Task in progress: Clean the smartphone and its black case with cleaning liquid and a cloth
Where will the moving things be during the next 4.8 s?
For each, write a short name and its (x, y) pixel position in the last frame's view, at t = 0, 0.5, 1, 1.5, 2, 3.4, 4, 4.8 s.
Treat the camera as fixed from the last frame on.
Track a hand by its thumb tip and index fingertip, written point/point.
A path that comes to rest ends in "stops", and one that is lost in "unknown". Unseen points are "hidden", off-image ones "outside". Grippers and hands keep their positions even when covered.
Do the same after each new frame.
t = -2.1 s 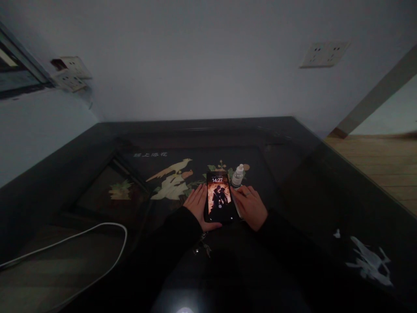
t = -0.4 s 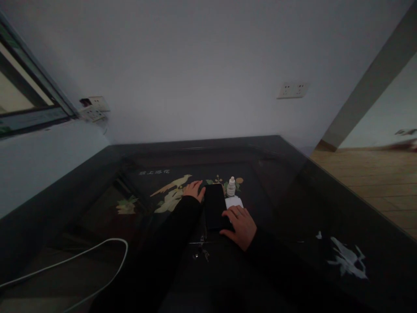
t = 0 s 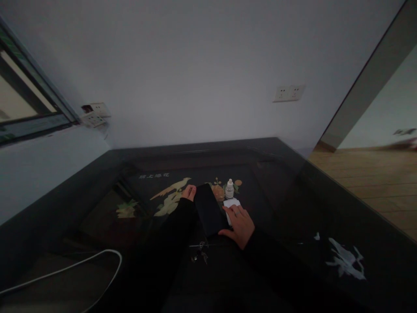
black smartphone: (210, 209) (215, 213) (226, 212) (225, 217) (225, 223) (231, 220) (227, 218) (227, 219)
black phone case: (210, 210) (215, 216) (226, 214) (225, 219) (225, 224) (232, 221) (228, 219) (228, 221)
left hand: (195, 187)/(197, 188) (187, 207)/(193, 203) (198, 216)/(201, 205) (196, 227)/(198, 227) (196, 229)/(201, 229) (200, 232)/(201, 235) (196, 224)/(206, 212) (196, 224)/(202, 219)
right hand: (219, 230)/(223, 208) (232, 215)/(229, 207) (240, 209)/(239, 208) (237, 217)/(235, 211) (237, 226)/(232, 219) (243, 217)/(247, 228) (240, 213)/(246, 221) (240, 216)/(244, 227)

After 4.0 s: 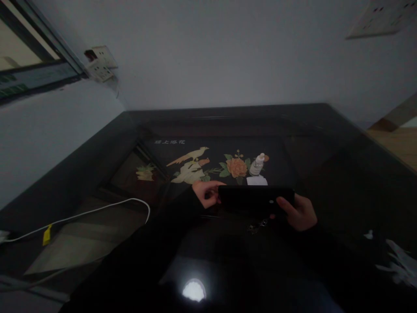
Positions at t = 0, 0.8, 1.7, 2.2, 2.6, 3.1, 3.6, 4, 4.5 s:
black smartphone: (255, 199) (255, 201) (256, 203) (258, 201) (258, 204) (252, 194) (251, 198) (248, 196) (246, 199)
left hand: (217, 198)/(228, 188) (216, 199)/(222, 194) (215, 200)/(219, 196) (217, 200)/(221, 194) (219, 199)/(223, 195) (226, 211)/(224, 170) (226, 210)/(227, 176) (226, 211)/(225, 178) (225, 218)/(229, 177)
right hand: (274, 196)/(278, 205) (275, 200)/(276, 212) (273, 205)/(281, 217) (275, 203)/(288, 216) (275, 206)/(288, 218) (276, 190)/(277, 196) (273, 192)/(269, 193) (273, 193)/(267, 191) (269, 194)/(266, 193)

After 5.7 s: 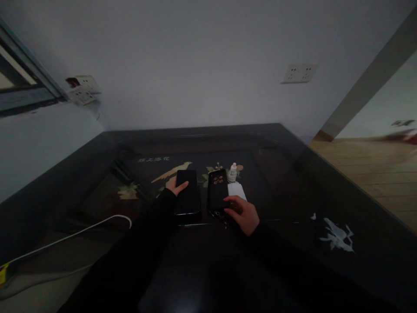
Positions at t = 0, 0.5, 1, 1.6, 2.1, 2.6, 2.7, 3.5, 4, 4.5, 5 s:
small white bottle cap: (235, 165) (235, 165) (235, 165) (235, 165) (235, 165) (235, 165) (235, 164) (233, 166) (233, 164) (234, 162) (241, 177)
left hand: (189, 181)/(186, 177) (188, 184)/(184, 178) (189, 183)/(179, 180) (190, 183)/(179, 184) (181, 177)/(179, 176) (230, 178)/(225, 163) (236, 176)/(229, 165) (236, 174)/(230, 171) stops
right hand: (226, 208)/(225, 200) (225, 215)/(225, 215) (225, 210)/(225, 211) (226, 217)/(226, 215) (228, 210)/(228, 208) (237, 166)/(239, 161) (231, 165)/(236, 162) (231, 169)/(232, 165) (233, 165)/(232, 165) (235, 160)/(234, 160) (240, 178)/(239, 178)

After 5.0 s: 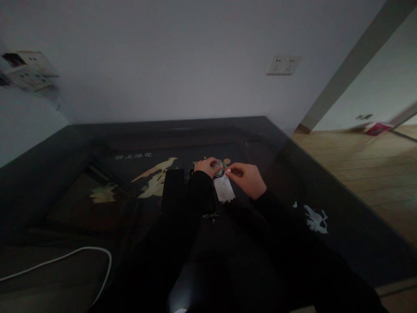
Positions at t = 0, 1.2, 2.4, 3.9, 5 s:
white cleaning cloth: (224, 189) (224, 189) (224, 189) (231, 199) (225, 208)
small white bottle cap: (228, 171) (219, 159) (220, 157) (216, 157) (216, 157)
left hand: (222, 168)/(218, 164) (221, 168)/(217, 165) (222, 168)/(217, 165) (195, 191)/(191, 177) (191, 198)/(195, 185)
right hand: (227, 173)/(226, 173) (219, 159)/(216, 157) (214, 159)/(221, 158) (224, 185)/(224, 181) (224, 207)/(224, 205)

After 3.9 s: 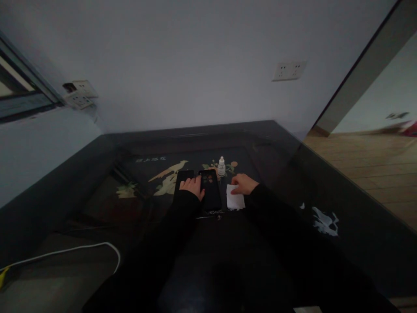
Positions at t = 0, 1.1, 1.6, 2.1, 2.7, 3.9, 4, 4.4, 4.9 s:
black phone case: (210, 190) (206, 196) (210, 196) (209, 196) (208, 199) (208, 200) (208, 201) (207, 197) (207, 197)
white cleaning cloth: (235, 197) (230, 204) (208, 179) (204, 185) (204, 183) (203, 186) (204, 189) (205, 186) (203, 181)
left hand: (203, 189)/(199, 177) (199, 195)/(203, 184) (202, 194)/(202, 182) (203, 199)/(201, 183) (201, 199)/(206, 188) (201, 200)/(207, 194) (199, 197)/(207, 195) (201, 199)/(209, 196) (197, 199)/(209, 200)
right hand: (229, 185)/(229, 181) (229, 205)/(229, 204) (205, 180)/(212, 178) (198, 184)/(201, 183) (198, 181)/(199, 180) (199, 191)/(197, 184) (200, 193)/(198, 185) (200, 190)/(199, 182) (198, 187)/(198, 180)

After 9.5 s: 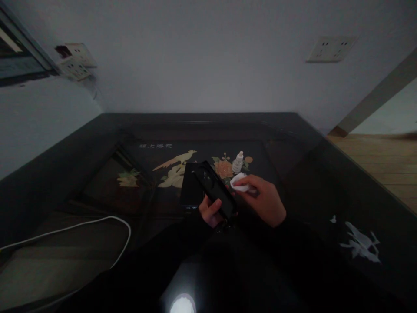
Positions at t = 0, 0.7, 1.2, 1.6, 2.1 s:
white cleaning cloth: (240, 182) (212, 173) (235, 196) (214, 173) (236, 197)
left hand: (218, 199)/(222, 187) (228, 217)/(227, 195) (223, 213)/(221, 185) (230, 223)/(232, 198) (222, 213)/(223, 186)
right hand: (239, 192)/(233, 191) (217, 179)/(211, 178) (240, 200)/(230, 198) (218, 179)/(210, 176) (240, 201)/(231, 199)

